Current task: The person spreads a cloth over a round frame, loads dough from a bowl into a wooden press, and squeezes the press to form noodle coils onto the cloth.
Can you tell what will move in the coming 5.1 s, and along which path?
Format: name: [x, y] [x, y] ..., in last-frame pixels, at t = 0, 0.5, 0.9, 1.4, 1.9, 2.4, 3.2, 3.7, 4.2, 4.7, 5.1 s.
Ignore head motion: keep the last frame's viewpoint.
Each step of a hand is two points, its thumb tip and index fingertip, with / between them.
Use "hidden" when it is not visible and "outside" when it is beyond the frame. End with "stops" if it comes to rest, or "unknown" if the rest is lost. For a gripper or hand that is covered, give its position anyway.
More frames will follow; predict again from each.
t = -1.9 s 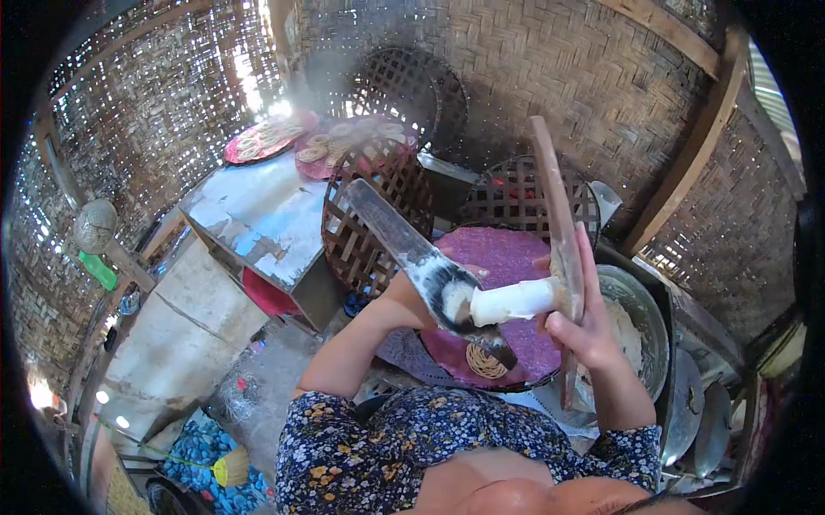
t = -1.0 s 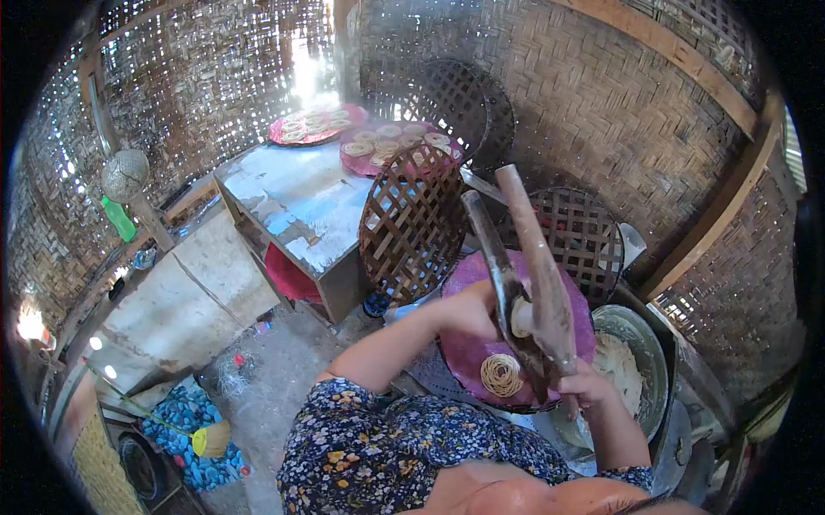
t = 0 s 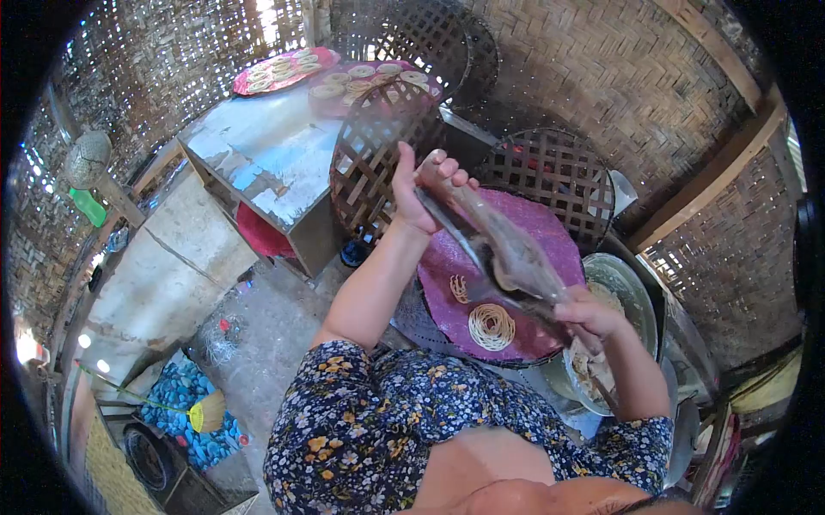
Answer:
dark wooden press handle with metal barrel: [490, 268] [486, 257] [471, 241] [499, 260] [519, 239] [517, 248] [475, 193] [478, 186] [475, 210] [487, 219] [505, 202]
wooden press handle with white plunger: [518, 255] [526, 256] [513, 244] [535, 265] [548, 244] [546, 236] [502, 185] [511, 184] [509, 212] [515, 221] [531, 202]
left hand: [400, 142]/[431, 161] [372, 126]/[416, 150] [349, 102]/[396, 125] [503, 193]/[523, 213] [488, 252]/[482, 253] [429, 94]/[495, 96] [375, 82]/[424, 74] [366, 73]/[420, 60] [368, 93]/[422, 82] [501, 208]/[502, 207] [483, 217]/[487, 209]
right hand: [558, 312]/[543, 311] [571, 334]/[555, 304] [555, 328]/[542, 281] [569, 345]/[560, 312] [568, 318]/[561, 297] [579, 276]/[546, 301] [541, 220]/[541, 244] [554, 224]/[553, 224] [546, 253]/[543, 256] [549, 263]/[551, 274] [557, 250]/[558, 262]

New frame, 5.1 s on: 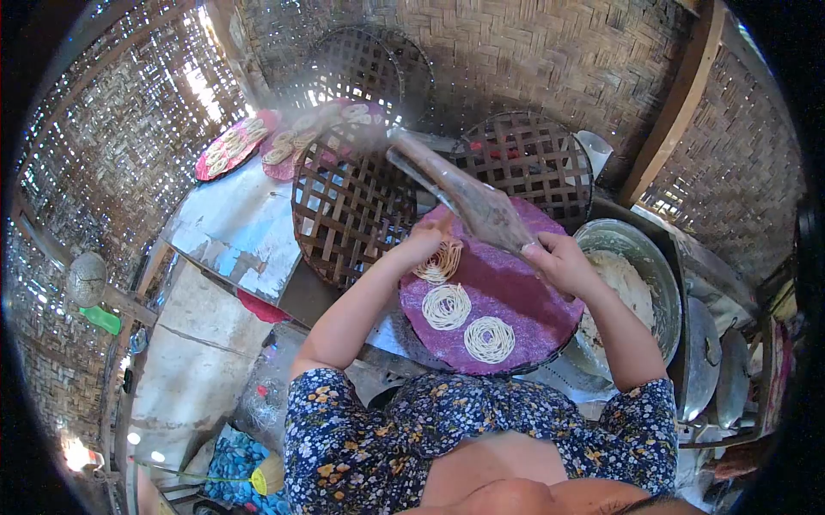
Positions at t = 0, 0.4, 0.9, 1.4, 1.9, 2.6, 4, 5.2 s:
dark wooden press handle with metal barrel: [458, 218] [479, 204] [548, 266] [592, 321] [642, 326] [590, 270] [560, 270] [630, 297]
wooden press handle with white plunger: [485, 209] [505, 198] [566, 251] [670, 376] [703, 352] [682, 297] [614, 302] [640, 325]
wooden-handled dough spatula: hidden hidden hidden [637, 369] [637, 369] hidden [646, 346] [699, 317]
left hand: [451, 233]/[455, 222] [442, 242]/[435, 204] [531, 285]/[529, 278] [556, 339]/[559, 325] [617, 347]/[619, 333] [633, 282]/[632, 250] [582, 295]/[577, 253] [637, 307]/[631, 284]
right hand: [524, 249]/[532, 258] [543, 245]/[543, 258] [555, 257]/[578, 207] [679, 350]/[709, 281] [732, 300]/[740, 285] [631, 344]/[639, 330] [644, 349]/[645, 348] [717, 329]/[704, 319]

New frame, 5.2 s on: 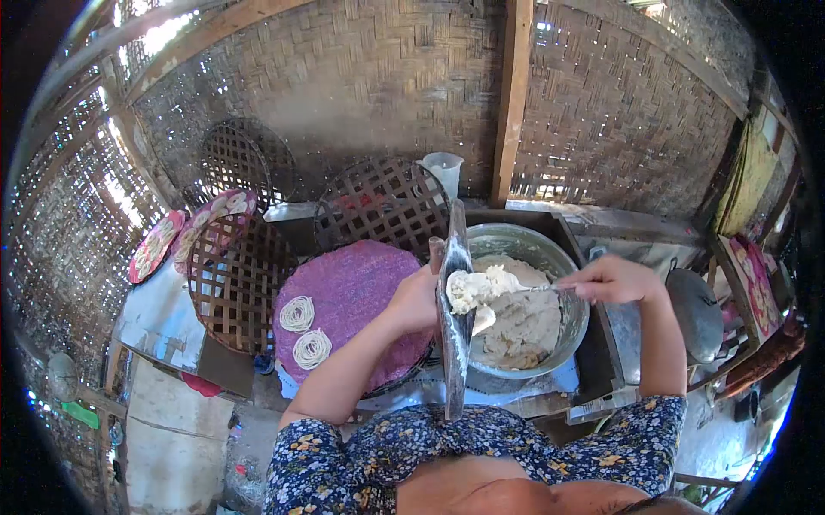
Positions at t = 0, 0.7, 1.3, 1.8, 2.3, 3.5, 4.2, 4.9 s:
dark wooden press handle with metal barrel: [455, 296] [430, 278] [445, 279] [444, 263] [435, 247] [379, 301] [389, 306] [373, 323]
wooden press handle with white plunger: [480, 319] [458, 315] [471, 314] [478, 307] [468, 311] [459, 293] [404, 291] [396, 286]
wooden-handled dough spatula: [552, 287] [546, 246] [532, 263] [510, 291] [516, 303] hidden hidden [435, 357]
left hand: [462, 303]/[458, 283] [445, 292]/[436, 268] [456, 282]/[455, 270] [450, 257]/[456, 248] [436, 258]/[441, 255] [396, 327]/[391, 292] [394, 321]/[391, 297] [275, 236]/[303, 213]
right hand: [578, 291]/[562, 287] [573, 252]/[577, 241] [546, 275]/[544, 261] [521, 300]/[528, 291] [513, 309]/[521, 299] [432, 343]/[470, 289] [406, 350]/[407, 279] [460, 321]/[434, 328]

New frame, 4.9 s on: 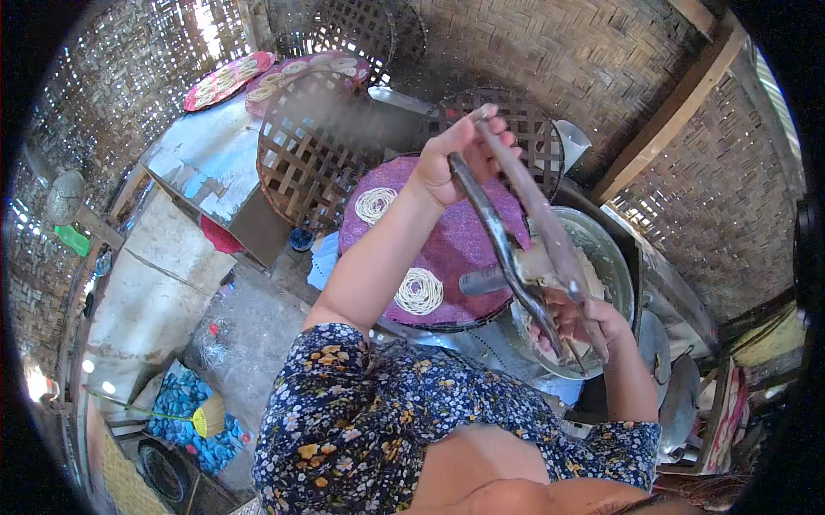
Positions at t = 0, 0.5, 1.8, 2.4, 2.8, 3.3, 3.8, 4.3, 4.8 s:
dark wooden press handle with metal barrel: [508, 268] [503, 249] [512, 255] [541, 231] [523, 230] [447, 228] [433, 209] [430, 198] [457, 226]
wooden press handle with white plunger: [554, 245] [543, 248] [553, 270] [574, 247] [556, 232] [468, 209] [471, 205] [475, 195] [496, 231]
left hand: [455, 118]/[491, 112] [417, 118]/[443, 143] [510, 164]/[539, 196] [503, 251]/[492, 247] [459, 146]/[465, 149] [348, 110]/[396, 96] [318, 90]/[369, 69] [303, 77]/[357, 53] [405, 113]/[463, 122]
right hand: [588, 310]/[536, 295] [580, 311]/[556, 297] [581, 349]/[572, 306] [586, 316]/[577, 282] [579, 298]/[556, 280] [502, 236]/[496, 271] [506, 249]/[505, 255] [510, 250]/[506, 230] [533, 283]/[526, 282]

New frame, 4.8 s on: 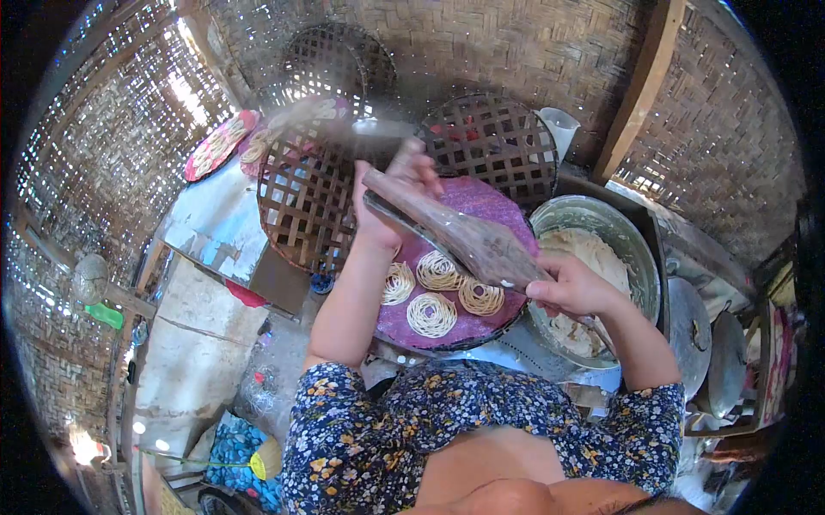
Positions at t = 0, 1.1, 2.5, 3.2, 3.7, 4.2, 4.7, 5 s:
dark wooden press handle with metal barrel: [445, 251] [492, 239] [516, 219] [497, 230] [515, 241] [522, 244] [559, 221] [549, 201]
wooden press handle with white plunger: [483, 247] [519, 225] [548, 215] [525, 225] [539, 240] [546, 239] [580, 223] [571, 199]
left hand: [370, 156]/[428, 149] [382, 132]/[443, 117] [403, 111]/[451, 103] [389, 105]/[436, 118] [453, 147]/[499, 155] [500, 233]/[501, 231] [521, 258]/[518, 237] [551, 216]/[553, 180]
right hand: [528, 291]/[526, 288] [558, 248]/[540, 275] [585, 251]/[582, 247] [555, 261]/[558, 270] [571, 275]/[571, 297] [578, 272]/[573, 290] [605, 260]/[592, 276] [595, 245]/[575, 261]

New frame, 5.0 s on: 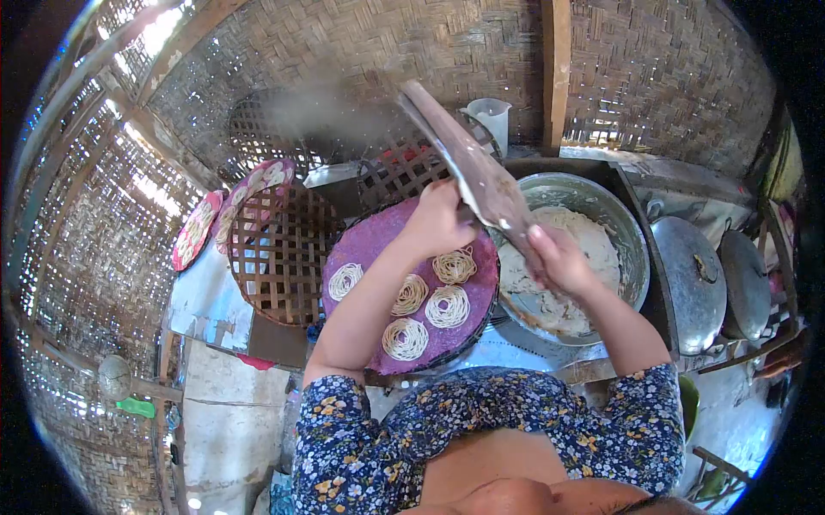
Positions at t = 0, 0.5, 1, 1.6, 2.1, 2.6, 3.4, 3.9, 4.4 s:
dark wooden press handle with metal barrel: [469, 201] [531, 270] [425, 245] [422, 254] [342, 272] [291, 316] [205, 411] [202, 427] [209, 432]
wooden press handle with white plunger: [492, 191] [488, 159] [631, 260] [553, 236] [465, 296] [412, 315] [278, 381] [249, 384] [244, 399]
left hand: [477, 215]/[470, 178] [516, 237]/[507, 222] [420, 268]/[420, 246] [468, 272]/[462, 212] [401, 294]/[383, 264] [330, 333]/[317, 289] [212, 413]/[200, 399] [198, 415]/[190, 402] [198, 414]/[197, 391]
right hand: [530, 228]/[520, 249] [504, 195]/[495, 140] [647, 197]/[661, 144] [621, 237]/[616, 235] [561, 303]/[552, 208] [558, 258]/[550, 241] [498, 261]/[497, 264] [502, 355]/[501, 347] [452, 312]/[448, 296]

